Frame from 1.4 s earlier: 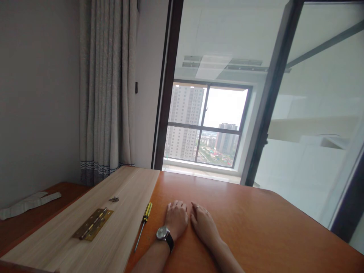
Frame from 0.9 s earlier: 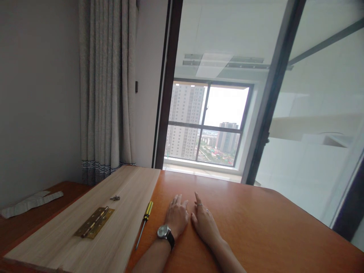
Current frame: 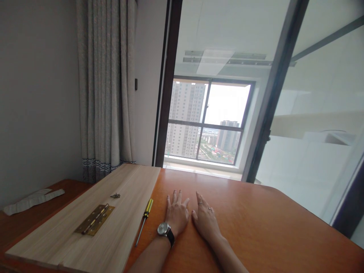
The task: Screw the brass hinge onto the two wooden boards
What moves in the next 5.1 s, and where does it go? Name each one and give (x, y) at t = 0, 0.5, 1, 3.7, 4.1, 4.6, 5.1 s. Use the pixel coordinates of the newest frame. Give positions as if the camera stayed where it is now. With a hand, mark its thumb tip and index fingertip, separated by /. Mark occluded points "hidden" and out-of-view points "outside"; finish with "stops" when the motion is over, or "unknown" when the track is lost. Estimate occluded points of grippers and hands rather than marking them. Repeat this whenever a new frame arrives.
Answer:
brass hinge: (95, 220) (95, 220) (95, 220) (113, 221) (137, 229) (171, 243) (209, 253)
light wooden board: (82, 209) (82, 209) (82, 209) (101, 209) (125, 212) (153, 220) (179, 226)
light wooden board: (121, 213) (121, 213) (121, 213) (142, 212) (164, 215) (195, 223) (226, 231)
yellow and black screwdriver: (146, 217) (146, 217) (146, 217) (163, 216) (187, 225) (223, 237) (258, 245)
small pile of screws: (115, 196) (115, 196) (115, 196) (128, 196) (149, 201) (175, 210) (202, 216)
right hand: (196, 213)/(196, 195) (195, 213)/(192, 203) (195, 212)/(192, 204) (167, 231)/(152, 220) (189, 241)/(176, 230) (229, 256)/(215, 244) (263, 263)/(250, 255)

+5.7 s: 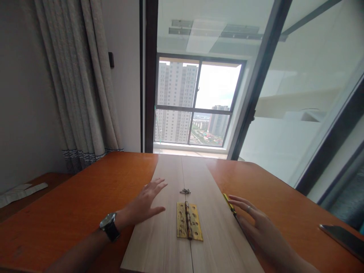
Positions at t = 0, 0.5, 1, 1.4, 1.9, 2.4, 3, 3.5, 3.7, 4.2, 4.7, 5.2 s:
brass hinge: (189, 221) (188, 220) (190, 216) (186, 188) (185, 187) (188, 185) (189, 185) (191, 189) (191, 189) (190, 187) (186, 188) (188, 191)
left hand: (163, 208)/(167, 184) (184, 246)/(188, 198) (185, 237)/(187, 187) (186, 183)/(185, 179) (182, 187)/(181, 185) (185, 189)/(191, 189) (189, 196)/(196, 185) (195, 209)/(188, 171) (196, 211)/(188, 171) (191, 202)/(184, 170) (179, 191)/(179, 174) (187, 188)/(191, 179)
right hand: (233, 214)/(224, 202) (194, 247)/(183, 204) (191, 215)/(186, 182) (189, 179)/(190, 169) (187, 187)/(193, 187) (184, 190)/(189, 194) (189, 189)/(198, 194) (199, 180)/(197, 173) (198, 180)/(195, 172) (196, 179)/(193, 172) (196, 178)/(190, 174) (194, 182)/(191, 180)

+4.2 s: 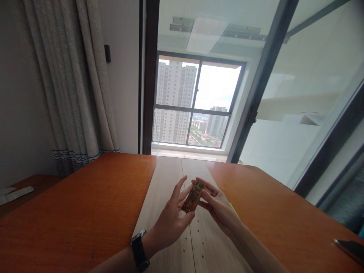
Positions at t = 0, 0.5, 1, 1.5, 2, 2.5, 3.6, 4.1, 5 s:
brass hinge: (193, 197) (189, 199) (191, 203) (203, 210) (186, 197) (189, 197) (189, 201) (187, 195) (192, 200)
left hand: (195, 216)/(187, 178) (182, 203)/(181, 181) (191, 201)/(195, 188) (201, 220)/(197, 191) (185, 204)/(183, 183) (190, 208)/(191, 195) (194, 205)/(192, 198) (187, 194)/(186, 195) (192, 197)/(197, 198)
right hand: (202, 190)/(196, 180) (201, 188)/(193, 182) (199, 193)/(195, 190) (197, 195)/(193, 190) (192, 204)/(187, 193) (190, 203)/(191, 202) (192, 198)/(186, 193) (195, 195)/(193, 191) (187, 205)/(188, 195)

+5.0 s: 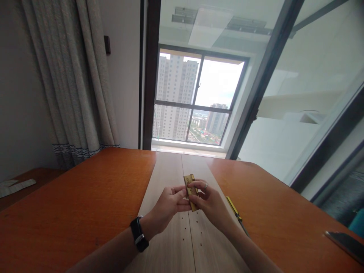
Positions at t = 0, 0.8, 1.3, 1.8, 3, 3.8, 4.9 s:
brass hinge: (192, 192) (187, 188) (188, 186) (192, 194) (183, 185) (187, 191) (188, 193)
left hand: (193, 189)/(197, 190) (188, 186)/(192, 185) (192, 194)/(190, 186) (193, 202)/(191, 189) (194, 194)/(189, 184) (192, 193)/(190, 177) (187, 185)/(195, 183)
right hand: (187, 197)/(189, 188) (185, 201)/(186, 177) (184, 203)/(183, 179) (186, 201)/(183, 181) (186, 201)/(182, 188) (186, 199)/(188, 187) (194, 192)/(190, 180)

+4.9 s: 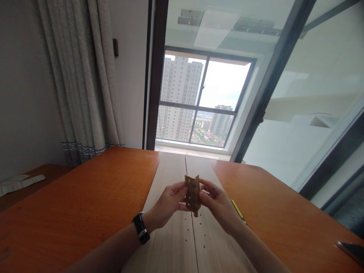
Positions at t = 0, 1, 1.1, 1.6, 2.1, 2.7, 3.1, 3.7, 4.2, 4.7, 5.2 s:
brass hinge: (193, 194) (182, 187) (183, 188) (191, 189) (192, 189) (190, 189) (187, 191) (194, 199) (193, 199) (190, 203) (196, 227)
left hand: (192, 187)/(200, 185) (189, 187)/(183, 183) (188, 185)/(184, 183) (192, 188)/(183, 182) (191, 192)/(178, 183) (186, 185)/(180, 187) (186, 181)/(178, 188) (199, 204)/(190, 201) (195, 199)/(193, 190) (190, 187)/(186, 195) (191, 205)/(180, 215)
right hand: (198, 193)/(195, 182) (193, 196)/(187, 185) (191, 198)/(186, 187) (198, 188)/(192, 185) (200, 190)/(195, 186) (198, 194)/(191, 191) (194, 194)/(188, 194) (190, 204)/(188, 199) (189, 209)/(185, 203) (192, 202)/(194, 207) (198, 223)/(193, 206)

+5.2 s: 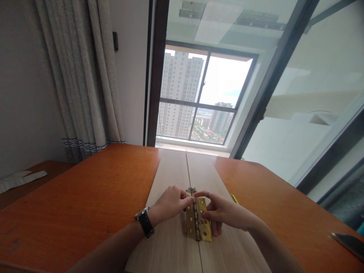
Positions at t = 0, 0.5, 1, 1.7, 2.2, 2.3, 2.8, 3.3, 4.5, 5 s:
left hand: (193, 199)/(183, 208) (189, 209)/(182, 206) (191, 248)/(194, 198) (194, 244)/(194, 199) (193, 249)/(193, 201) (193, 249)/(193, 202) (192, 250)/(193, 203) (191, 249)/(192, 202) (191, 248)/(194, 203) (194, 248)/(193, 204)
right hand: (200, 215)/(194, 200) (201, 219)/(196, 204) (207, 231)/(198, 196) (210, 252)/(196, 203) (209, 248)/(199, 198) (209, 248)/(200, 198) (210, 252)/(198, 200) (209, 249)/(199, 199) (209, 248)/(198, 199) (210, 244)/(200, 197)

